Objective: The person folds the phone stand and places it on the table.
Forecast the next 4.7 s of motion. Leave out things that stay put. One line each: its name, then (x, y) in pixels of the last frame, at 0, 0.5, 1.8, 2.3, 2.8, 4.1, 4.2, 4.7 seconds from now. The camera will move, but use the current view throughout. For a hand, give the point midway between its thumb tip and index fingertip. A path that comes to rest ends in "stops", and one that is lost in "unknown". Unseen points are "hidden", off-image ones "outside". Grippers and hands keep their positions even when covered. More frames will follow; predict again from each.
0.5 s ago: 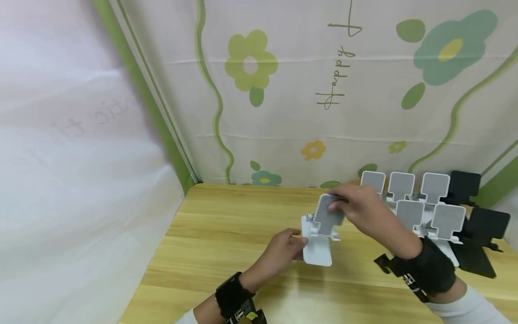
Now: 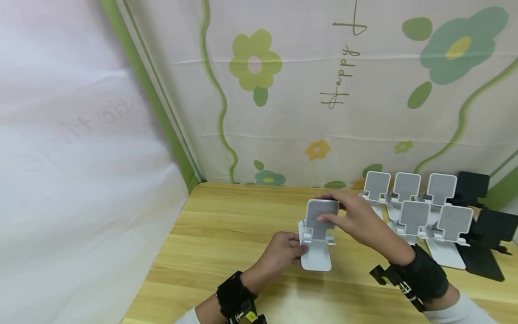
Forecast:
white folding phone stand: (319, 235) (320, 230) (309, 224) (305, 214) (308, 218) stops
left hand: (311, 247) (313, 244) (307, 227) (300, 219) (299, 221) (301, 223) (301, 223) (300, 219)
right hand: (318, 211) (320, 216) (313, 217) (304, 227) (317, 211) (319, 214) stops

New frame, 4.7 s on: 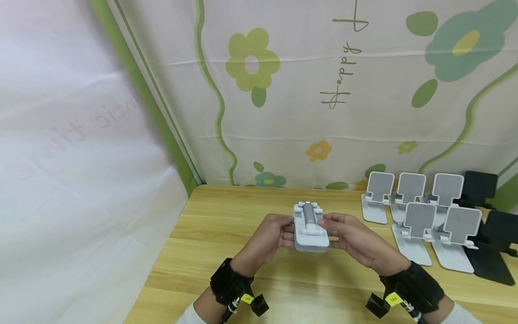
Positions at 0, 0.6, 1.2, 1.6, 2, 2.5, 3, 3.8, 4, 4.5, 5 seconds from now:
white folding phone stand: (310, 227) (308, 229) (307, 225) (282, 213) (213, 198) (204, 206) stops
white folding phone stand: (415, 233) (415, 233) (415, 233) (415, 233) (415, 233) (410, 232) (411, 232) (330, 223) (329, 225) (324, 218) (327, 219)
left hand: (300, 223) (303, 226) (311, 231) (279, 225) (214, 208) (202, 215) (204, 213) (317, 227) stops
right hand: (319, 221) (317, 223) (314, 229) (330, 222) (398, 200) (408, 209) (410, 209) (336, 196) (334, 197) (327, 201) (326, 199)

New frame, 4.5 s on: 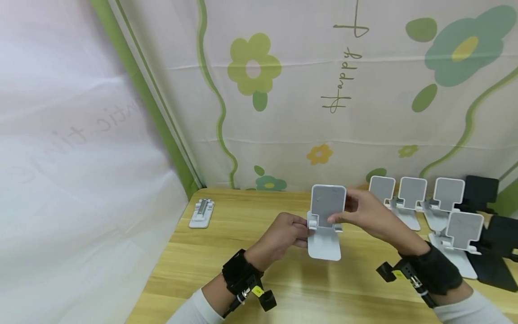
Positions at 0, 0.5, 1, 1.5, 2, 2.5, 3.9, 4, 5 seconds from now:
white folding phone stand: (326, 222) (329, 224) (321, 223) (309, 213) (304, 209) (312, 216) (315, 221) (315, 221) (312, 214)
left hand: (316, 233) (320, 232) (313, 228) (302, 211) (298, 209) (303, 215) (307, 217) (307, 217) (312, 220)
right hand: (328, 205) (328, 203) (328, 200) (312, 219) (309, 217) (322, 214) (323, 219) (323, 219) (317, 224)

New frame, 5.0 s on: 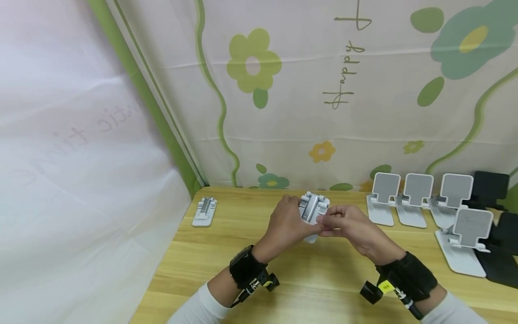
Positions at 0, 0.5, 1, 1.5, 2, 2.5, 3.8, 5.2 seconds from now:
white folding phone stand: (313, 213) (256, 205) (232, 206) (230, 209) (228, 210) stops
white folding phone stand: (467, 241) (467, 241) (459, 243) (460, 241) (428, 227) (347, 221) (333, 210) (322, 213)
left hand: (314, 218) (257, 211) (233, 212) (231, 217) (239, 205) (324, 225) (321, 223) (312, 220)
right hand: (320, 222) (405, 200) (464, 212) (469, 215) (438, 203) (356, 198) (334, 195) (330, 196)

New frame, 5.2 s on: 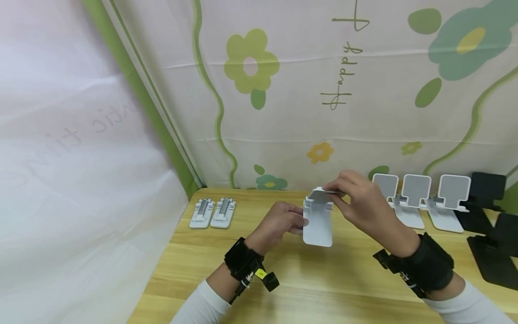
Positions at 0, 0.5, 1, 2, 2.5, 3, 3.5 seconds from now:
white folding phone stand: (319, 216) (307, 203) (310, 207) (315, 211) (315, 214) (313, 209) (309, 213)
left hand: (310, 221) (302, 206) (303, 208) (309, 209) (310, 213) (320, 217) (312, 221)
right hand: (328, 197) (310, 220) (320, 199) (322, 209) (322, 212) stops

